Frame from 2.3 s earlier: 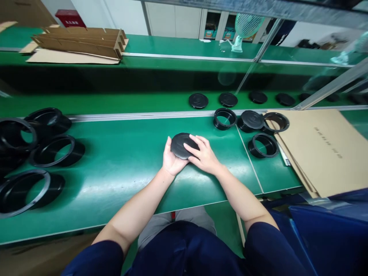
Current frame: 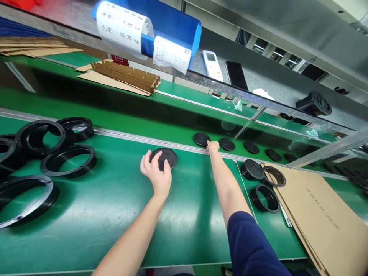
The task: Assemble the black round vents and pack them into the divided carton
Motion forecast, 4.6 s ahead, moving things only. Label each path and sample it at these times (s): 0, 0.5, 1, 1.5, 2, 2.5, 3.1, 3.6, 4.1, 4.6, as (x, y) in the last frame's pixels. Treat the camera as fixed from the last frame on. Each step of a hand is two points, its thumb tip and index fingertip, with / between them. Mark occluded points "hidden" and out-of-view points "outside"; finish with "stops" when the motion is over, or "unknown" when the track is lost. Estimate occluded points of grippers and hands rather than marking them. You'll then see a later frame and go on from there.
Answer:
black round louvered vent core: (164, 159) (151, 152) stops
black round louvered vent core: hidden (195, 177) (201, 188) (200, 186) (203, 192) (266, 189) (220, 178) (223, 180) (186, 169) (185, 168)
black round louvered vent core: (227, 144) (227, 144) (227, 144) (227, 144) (227, 144) (227, 144) (227, 144) (227, 144) (218, 141) (215, 177)
black flanged vent ring: (164, 165) (152, 160) stops
black flanged vent ring: (265, 199) (265, 199) (265, 199) (265, 199) (265, 199) (264, 195) (220, 184) (222, 187) (186, 176) (184, 174)
left hand: (167, 161)/(164, 154) (185, 166)/(194, 165) (189, 170)/(203, 171) (188, 168)/(204, 171) (198, 174)/(211, 178) (205, 177)/(213, 180) (192, 168)/(199, 169) (200, 175)/(201, 172) (211, 196)/(213, 184) (205, 185)/(205, 174)

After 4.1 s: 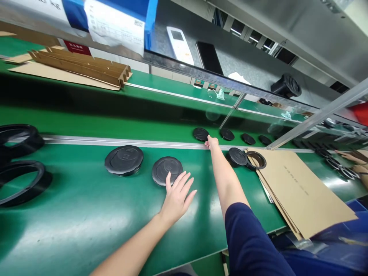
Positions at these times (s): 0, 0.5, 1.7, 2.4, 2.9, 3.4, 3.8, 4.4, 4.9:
black round louvered vent core: (201, 134) (197, 174) (202, 196) (200, 192) (259, 152) (254, 155) (250, 154) (208, 179) (206, 184)
black flanged vent ring: (255, 161) (255, 161) (255, 161) (255, 161) (255, 161) (254, 160) (250, 160) (208, 186) (205, 191)
left hand: (196, 193)/(197, 181) (188, 183)/(189, 171) (184, 176)/(204, 187) (188, 178)/(199, 177) (191, 178)/(201, 182) (197, 182)/(202, 182) (197, 186)/(201, 182) (197, 191)/(197, 192) (200, 194)/(192, 202)
right hand: (207, 131)/(206, 135) (205, 179)/(208, 190) (219, 191)/(204, 186) (188, 211)/(196, 176) (249, 148)/(265, 147) (248, 161)/(258, 149) (245, 164)/(251, 148) (200, 197)/(204, 166) (201, 172)/(203, 158)

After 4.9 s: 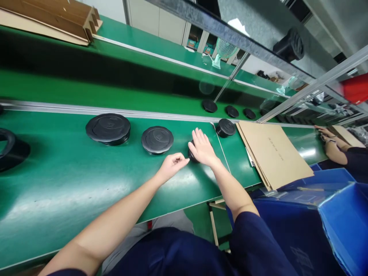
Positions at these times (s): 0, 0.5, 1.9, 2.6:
black round louvered vent core: (195, 151) (194, 143) stops
black round vent with collar: (226, 127) (225, 129) (197, 168) (197, 168)
black flanged vent ring: (194, 156) (192, 149) stops
left hand: (190, 160)/(183, 166) (194, 169)/(199, 158) (186, 154)/(199, 160) (184, 154)/(195, 160)
right hand: (191, 141)/(194, 129) (235, 123)/(235, 126) (218, 167)/(202, 161) (222, 174)/(209, 160)

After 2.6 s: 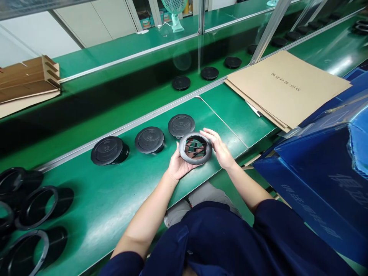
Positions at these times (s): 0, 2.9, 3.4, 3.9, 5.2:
black round louvered vent core: (107, 150) (107, 150) (112, 154) outside hidden
black round vent with collar: (195, 148) hidden hidden outside outside
black flanged vent ring: (112, 156) (112, 156) (119, 156) outside hidden
right hand: (214, 143)/(199, 136) (126, 262)/(133, 245) (94, 177)/(107, 187) outside (143, 236)/(157, 218)

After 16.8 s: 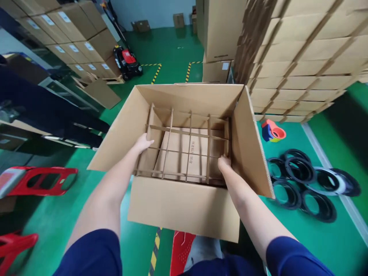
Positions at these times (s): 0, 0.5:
left hand: (154, 143)/(150, 138) (170, 150)/(167, 146)
right hand: (216, 165)/(218, 162) (210, 163)/(209, 161)

